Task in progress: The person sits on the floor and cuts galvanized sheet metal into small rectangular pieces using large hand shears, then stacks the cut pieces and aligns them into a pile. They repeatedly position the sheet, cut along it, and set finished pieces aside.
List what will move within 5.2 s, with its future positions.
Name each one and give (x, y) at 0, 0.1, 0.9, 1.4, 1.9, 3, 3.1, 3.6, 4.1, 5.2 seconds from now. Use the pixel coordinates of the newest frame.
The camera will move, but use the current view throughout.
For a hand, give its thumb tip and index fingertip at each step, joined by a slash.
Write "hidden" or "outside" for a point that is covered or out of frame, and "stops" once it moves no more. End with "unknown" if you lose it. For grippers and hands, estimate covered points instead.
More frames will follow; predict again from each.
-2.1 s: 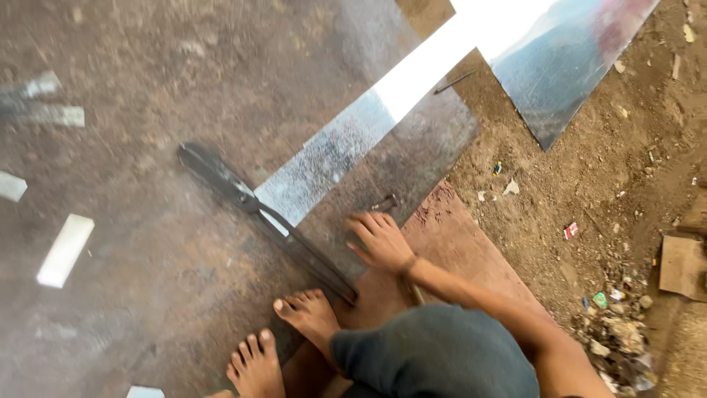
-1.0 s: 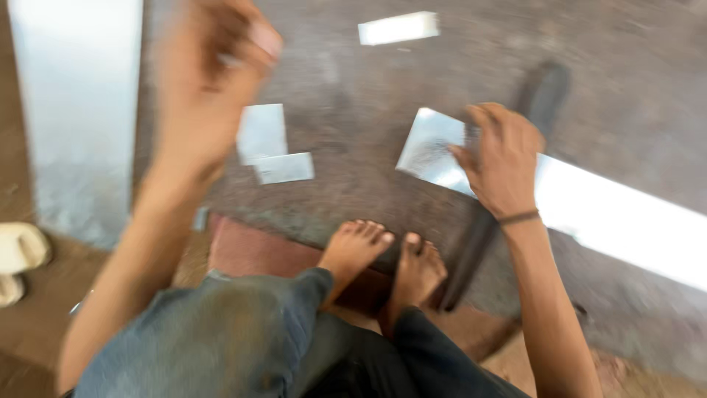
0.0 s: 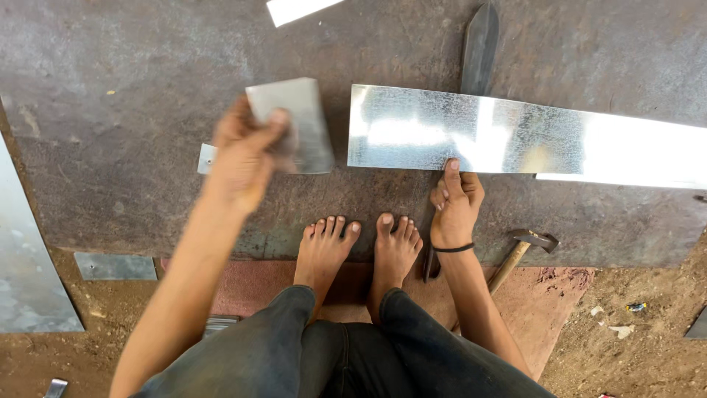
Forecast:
long galvanized metal strip: (528, 137) (529, 142) (534, 155) (537, 99) (538, 62) (533, 86) (528, 88) (509, 92) (437, 121) (468, 111)
square metal template with rivet: (291, 126) (327, 137) (366, 160) (315, 122) (353, 68) (364, 97) (365, 98) (376, 100) (361, 108) (361, 117)
large iron hand shears: (464, 138) (464, 138) (464, 138) (464, 138) (463, 151) (412, 182) (413, 180) (417, 181) (408, 183) (410, 180)
left hand: (280, 119)/(275, 97) (321, 125)/(321, 110) (385, 148)/(367, 136) (346, 109)/(324, 86) (376, 53)/(356, 27) (385, 81)/(359, 54) (384, 82)/(356, 53) (392, 83)/(352, 48) (384, 81)/(354, 67) (380, 101)/(352, 77)
right hand: (453, 162)/(447, 181) (451, 168)/(444, 187) (409, 208)/(438, 176) (422, 160)/(437, 131) (433, 273)/(453, 267) (420, 307)/(414, 261) (418, 291)/(414, 252) (413, 244)/(416, 221) (410, 230)/(415, 230) (407, 227)/(403, 233)

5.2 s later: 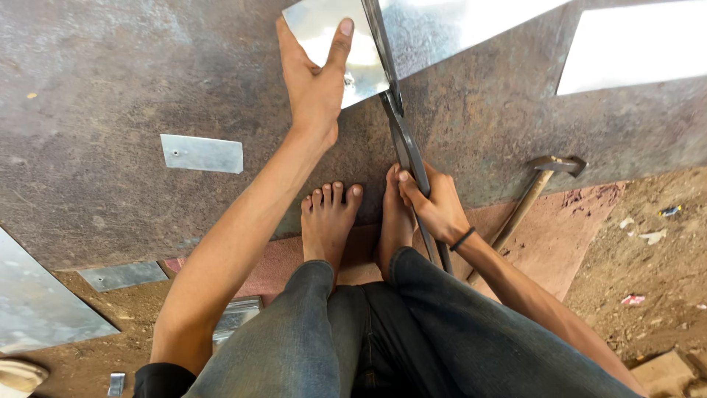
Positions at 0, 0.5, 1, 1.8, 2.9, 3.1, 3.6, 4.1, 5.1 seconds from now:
long galvanized metal strip: (453, 24) (421, 75) (450, 56) (516, 12) (516, 12) (516, 12) outside (438, 26) outside
square metal template with rivet: (337, 52) (366, 87) (360, 86) (351, 85) (206, 50) (173, 52) (168, 68) (262, 111) (235, 73)
large iron hand shears: (400, 122) (401, 129) (400, 135) (401, 119) (374, 130) (352, 145) (352, 145) (352, 145) (371, 124)
cut rectangular metal piece: hidden hidden hidden (330, 42) (220, 51) (198, 44) (150, 44) stops
left hand: (346, 31)/(305, 5) (353, 55)/(334, 64) unknown
right hand: (405, 176)/(403, 182) (411, 172)/(397, 177) (414, 166)/(393, 165) (414, 150)/(393, 148) (395, 194)/(423, 162) (406, 134)/(425, 115) (375, 56)/outside (345, 132)/(366, 91) (432, 197)/(454, 172)

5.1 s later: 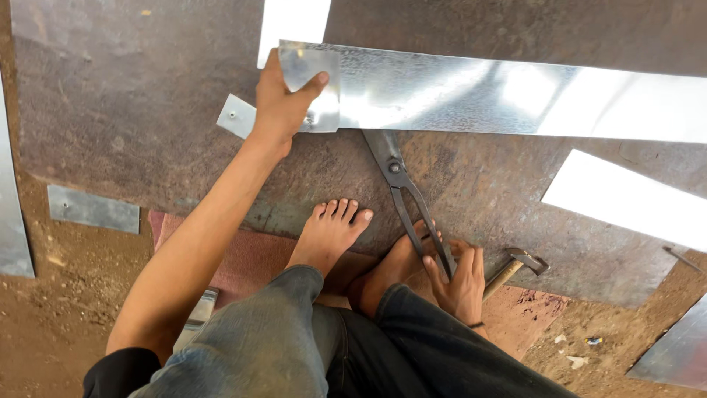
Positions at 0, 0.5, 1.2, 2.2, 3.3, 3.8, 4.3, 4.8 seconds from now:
long galvanized metal strip: (503, 97) (509, 74) (504, 93) (482, 110) (533, 107) (533, 107) (533, 107) (618, 81)
square metal template with rivet: (310, 92) (340, 58) (371, 100) (374, 117) (386, 156) (325, 110) (287, 61) (324, 97)
large iron hand shears: (398, 177) (418, 190) (417, 193) (413, 187) (418, 185) (420, 176) (417, 156) (410, 155)
cut rectangular metal piece: hidden hidden hidden hidden (381, 120) (335, 85) (281, 9) (348, 75)
left hand: (325, 76)/(295, 47) (349, 46)/(305, 1) (395, 82)/(336, 43) (389, 110)/(338, 83) (395, 145)/(376, 132) (332, 99)/(303, 77) (298, 46)/(269, 18) (339, 80)/(315, 57)
right hand: (423, 257)/(448, 242) (457, 275)/(469, 273) (425, 320)/(419, 294) (419, 292)/(420, 284) (435, 288)/(416, 289) (435, 283)/(446, 295) (473, 267)/(482, 255) (459, 158)/(459, 89)

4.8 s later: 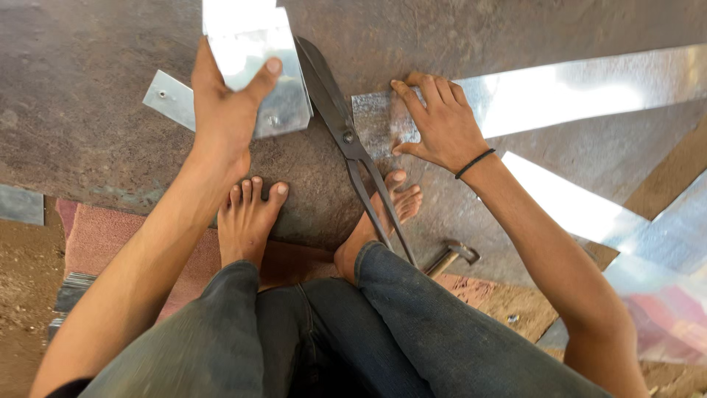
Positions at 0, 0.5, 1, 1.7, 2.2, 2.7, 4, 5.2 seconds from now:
long galvanized metal strip: (536, 97) (471, 98) (431, 109) (431, 102) (442, 101) (449, 102) (494, 50) (392, 81)
square metal template with rivet: (260, 83) (211, 123) (283, 144) (295, 137) (210, 104) (231, 115) (322, 39) (336, 74)
large iron hand shears: (353, 147) (353, 147) (353, 147) (353, 147) (353, 147) (353, 167) (379, 141) (380, 144)
cut rectangular metal piece: (287, 61) (241, 95) (275, 104) (290, 96) (249, 81) (213, 34) stops
left hand: (276, 66)/(249, 38) (222, 106)/(206, 88) (296, 134)/(284, 123) (301, 125)/(293, 108) (213, 95)/(197, 70) (226, 98)/(221, 74) outside/(302, 2) (335, 37)/(311, 36)
right hand: (400, 154)/(402, 87) (357, 88)/(366, 85) (348, 173)/(356, 140) (304, 182)/(317, 141) (296, 190)/(291, 152) (373, 197)/(397, 177) (382, 213)/(381, 188) (369, 174)/(365, 180)

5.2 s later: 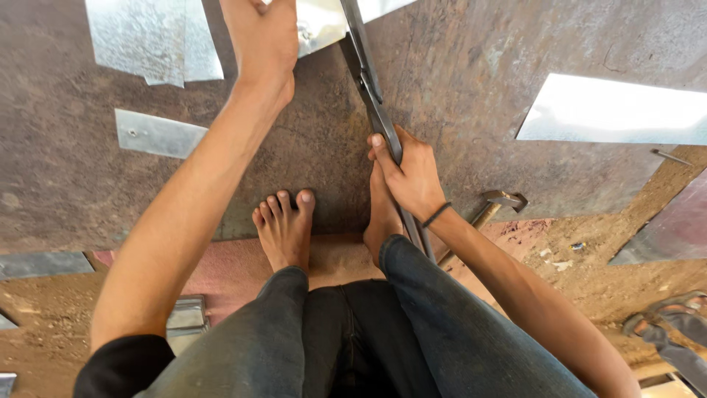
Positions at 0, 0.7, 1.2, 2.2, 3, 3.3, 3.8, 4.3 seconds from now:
long galvanized metal strip: (381, 8) (429, 22) outside outside outside outside outside outside
square metal template with rivet: (309, 22) (323, 52) (323, 65) (111, 53) (225, 99) (291, 85) outside outside
large iron hand shears: (376, 108) (385, 106) (384, 105) (350, 111) (350, 111) (350, 111) (355, 95) (363, 96)
cut rectangular metal piece: hidden hidden (295, 21) (110, 42) (79, 42) stops
left hand: outside (322, 19)/outside (327, 41)/(287, 22) (120, 20)/(75, 10) (230, 73)/(207, 67) (298, 63)/(273, 48) outside outside
right hand: (376, 138)/(376, 142) (378, 130)/(377, 135) (377, 121)/(374, 127) (371, 42)/outside (320, 68)/(331, 36) (340, 140)/(390, 95) (389, 152)/(393, 113) (388, 159)/(384, 135)

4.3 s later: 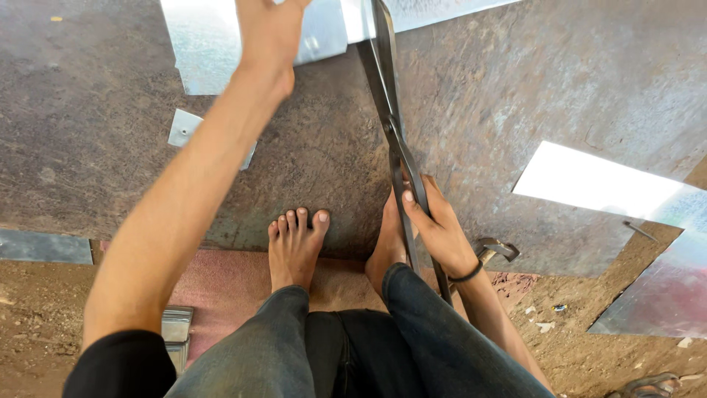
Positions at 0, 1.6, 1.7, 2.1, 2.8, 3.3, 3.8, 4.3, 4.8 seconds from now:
long galvanized metal strip: (436, 11) hidden (409, 40) (450, 55) (523, 25) (541, 6) (594, 1) (522, 21) outside
square metal template with rivet: (315, 28) hidden (341, 52) (345, 77) (356, 93) (174, 48) (234, 99) (320, 113) outside
large iron hand shears: (395, 138) (391, 137) (391, 129) (394, 133) (401, 131) (377, 130) (377, 130) (377, 130) (389, 133)
cut rectangular metal piece: hidden hidden hidden hidden (345, 48) (205, 19) (203, 28) stops
right hand: (405, 197)/(403, 176) (387, 161)/(387, 173) (389, 158)/(386, 164) (389, 153)/(386, 163) (390, 145)/(391, 155) (398, 114)/(418, 65) (379, 38)/(383, 8) (375, 181)/(419, 149) (402, 196)/(409, 172)

